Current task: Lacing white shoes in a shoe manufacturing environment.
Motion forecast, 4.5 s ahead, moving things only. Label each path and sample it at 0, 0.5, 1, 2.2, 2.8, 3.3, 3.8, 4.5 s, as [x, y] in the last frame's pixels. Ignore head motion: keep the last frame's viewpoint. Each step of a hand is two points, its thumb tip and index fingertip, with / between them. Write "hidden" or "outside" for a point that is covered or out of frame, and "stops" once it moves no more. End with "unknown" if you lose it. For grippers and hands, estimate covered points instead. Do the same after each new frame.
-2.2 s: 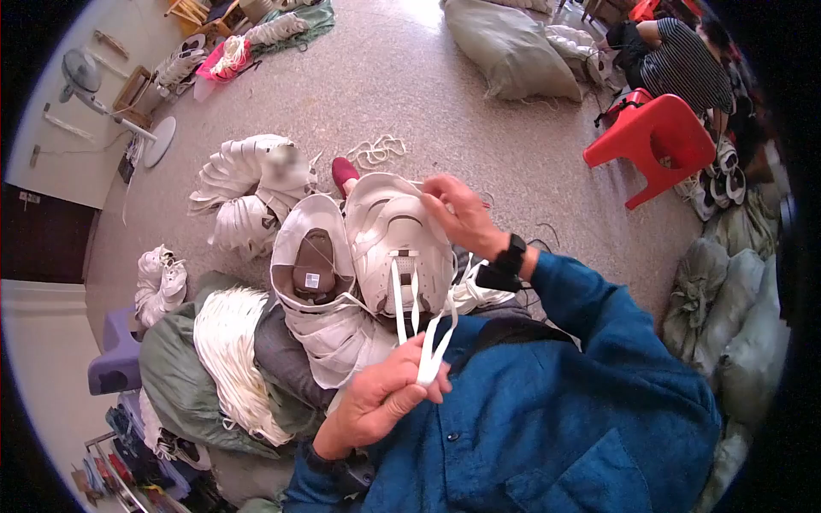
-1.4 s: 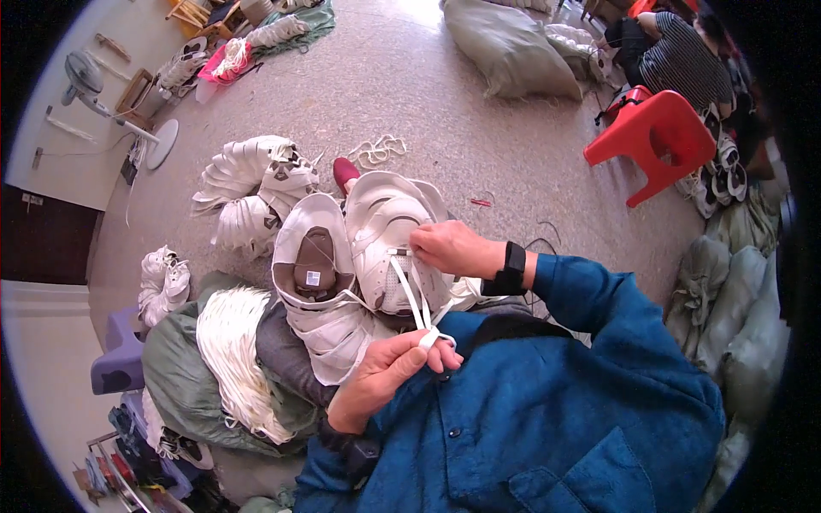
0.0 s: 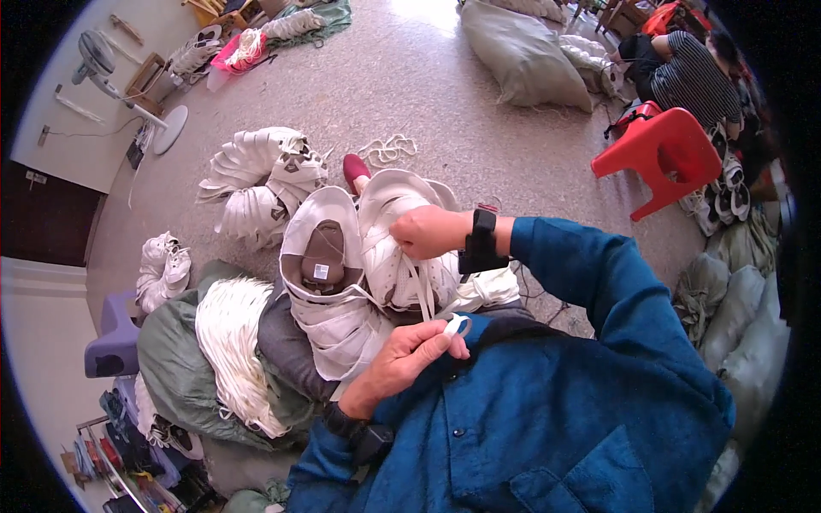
white shoe upper: [405, 263] [407, 263] [405, 260] [408, 261] [392, 244] [379, 247] [381, 254] [400, 254]
flat white shoelace: [428, 308] [428, 305] [427, 305] [395, 293] [402, 299] [416, 306] [403, 196] [302, 150]
left hand: [449, 336]/[456, 354] [448, 333]/[456, 352] [447, 334]/[455, 353] [331, 332]/[376, 353] [359, 312]/[391, 336] [433, 330]/[453, 356] [377, 111]/[422, 182] outside
right hand: [405, 243]/[409, 239] [409, 244]/[412, 241] [389, 237]/[399, 235] [438, 287]/[430, 239] [398, 270]/[383, 223] [395, 278]/[385, 228] [397, 254]/[382, 237] [373, 313]/[356, 317]

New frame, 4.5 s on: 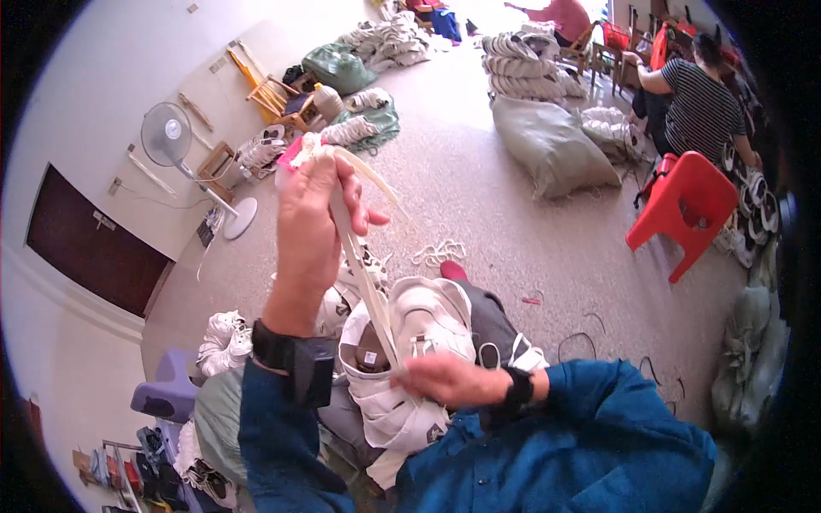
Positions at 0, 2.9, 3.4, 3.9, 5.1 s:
white shoe upper: [431, 341] [428, 346] [432, 331] [387, 421] [387, 421]
flat white shoelace: [359, 269] [323, 434] [291, 417] [291, 324] [246, 224]
right hand: [408, 383]/[396, 385] [453, 348]/[443, 342] [409, 363]/[400, 350] [243, 333]/[265, 343] [112, 5]/[129, 70]

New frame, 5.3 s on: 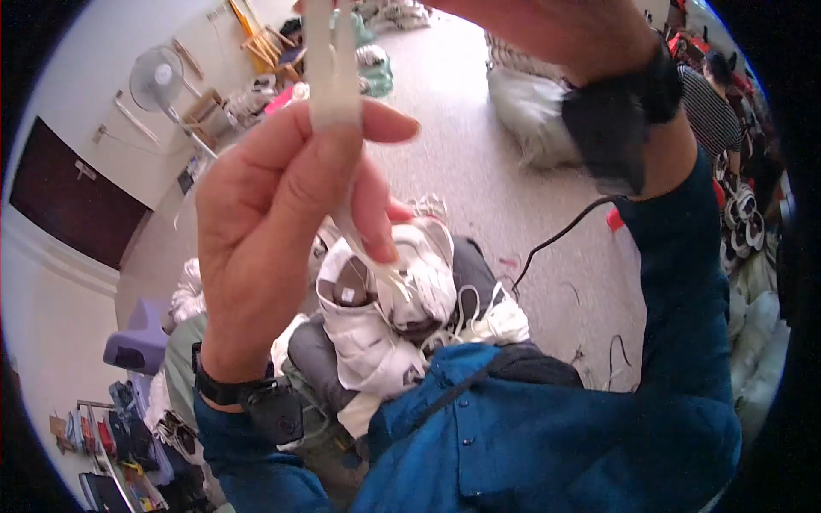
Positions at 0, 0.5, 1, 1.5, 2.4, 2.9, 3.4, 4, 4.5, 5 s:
flat white shoelace: [333, 109] [353, 340] [376, 353] [414, 369] [421, 289] [422, 288] [439, 284] [424, 287] stops
left hand: [338, 124]/[396, 130] [184, 392]/[220, 409] [217, 455]/[236, 484] [353, 471]/[381, 478] [387, 307]/[394, 316] [289, 318]/[288, 320] [434, 303]/[423, 288] [442, 303]/[433, 292] [442, 302]/[436, 287] [431, 294]/[438, 294]
right hand: outside [442, 276]/[433, 281] [452, 274]/[441, 274] [402, 297]/[399, 313] [497, 283]/[492, 299] [622, 262]/[620, 276] [566, 245]/[561, 249] [445, 287]/[448, 284] [447, 285]/[451, 284] [442, 300]/[453, 298]

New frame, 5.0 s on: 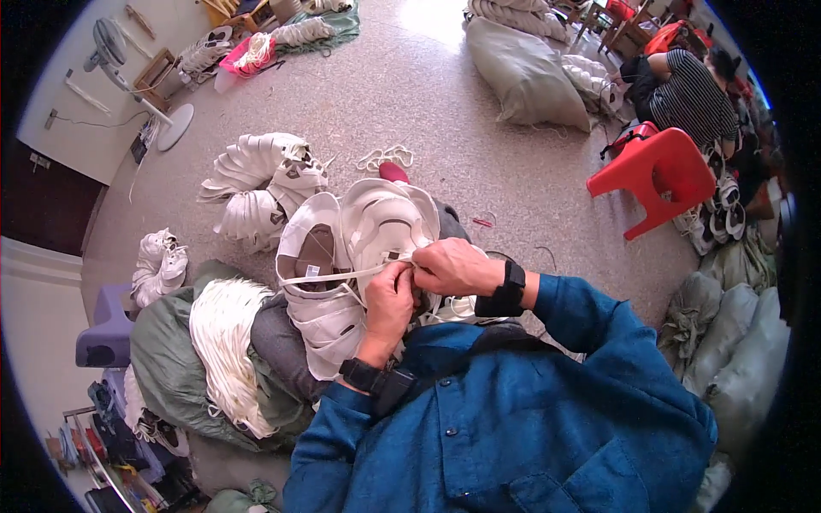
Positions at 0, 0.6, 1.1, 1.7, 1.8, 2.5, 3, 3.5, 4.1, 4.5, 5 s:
flat white shoelace: [395, 260] [380, 268] [403, 256] [370, 305] [371, 304] [371, 269] [420, 240] [432, 238] [414, 245] [405, 246] [427, 242]
left hand: [407, 267]/[414, 265] [345, 318]/[340, 306] [393, 273]/[393, 265] [286, 415]/[287, 410] [299, 421]/[298, 415] [340, 293]/[347, 270] [363, 274]/[367, 265] [360, 261]/[358, 261] [373, 250]/[372, 251] [376, 257]/[375, 256] [384, 271]/[378, 262]
right hand: [420, 273]/[432, 269] [411, 256]/[414, 246] [411, 279]/[422, 268] [418, 275]/[411, 250] [418, 277]/[410, 245] [401, 268]/[390, 250] [496, 187]/[482, 192] [529, 201]/[518, 203] [510, 218]/[506, 216] [417, 270]/[409, 263] [401, 275]/[399, 265]

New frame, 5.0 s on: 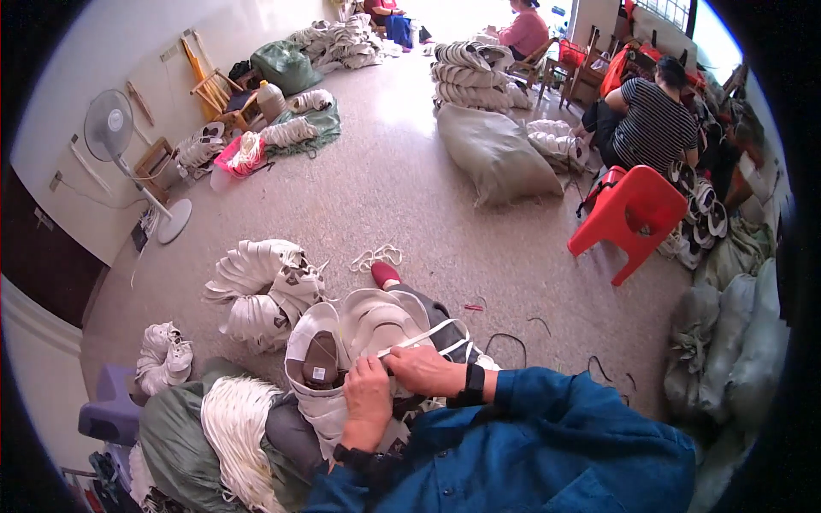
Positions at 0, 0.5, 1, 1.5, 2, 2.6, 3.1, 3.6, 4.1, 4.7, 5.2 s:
flat white shoelace: [417, 340] [405, 340] [406, 339] [399, 344] [413, 359] [418, 359] [396, 360] [402, 367] [404, 368] [399, 376] [427, 352]
left hand: [381, 370]/[375, 362] [371, 368]/[365, 360] [372, 364]/[367, 359] [373, 366]/[371, 364] [375, 365]/[368, 356] [384, 363]/[386, 352] [379, 367]/[375, 355] [383, 367]/[376, 358] [382, 375]/[384, 365] [371, 380]/[373, 367] [406, 386]/[400, 377]
right hand: [397, 371]/[395, 363] [394, 376]/[385, 365] [382, 364]/[388, 362] [385, 367]/[394, 366] [456, 366]/[461, 365] [485, 350]/[484, 343] [420, 361]/[423, 355] [431, 379]/[434, 373] [435, 380]/[433, 378] [444, 405]/[442, 405] [542, 309]/[534, 334]

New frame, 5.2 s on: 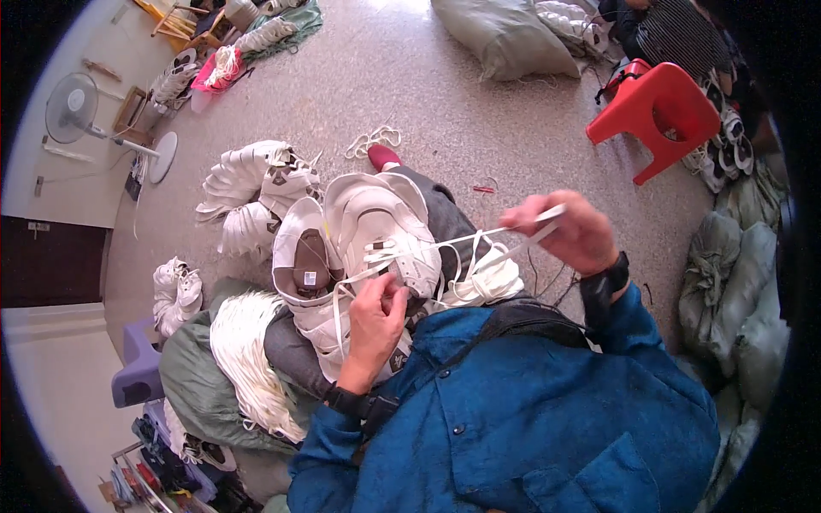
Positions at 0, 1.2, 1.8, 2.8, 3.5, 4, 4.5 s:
flat white shoelace: [417, 250] [414, 253] [400, 252] [397, 254] [377, 282] [392, 257] [400, 252]
left hand: [402, 287]/[395, 277] [418, 275]/[411, 262] [418, 274]/[414, 257] [399, 271]/[408, 257] [332, 346]/[334, 343] [391, 271]/[383, 258] [389, 255]/[387, 248]
right hand: [565, 199]/[555, 232] [467, 256]/[463, 255] [431, 258]/[435, 258] [417, 269]/[433, 264] [416, 264]/[415, 243] [413, 250]/[406, 241] [404, 245]/[411, 263]

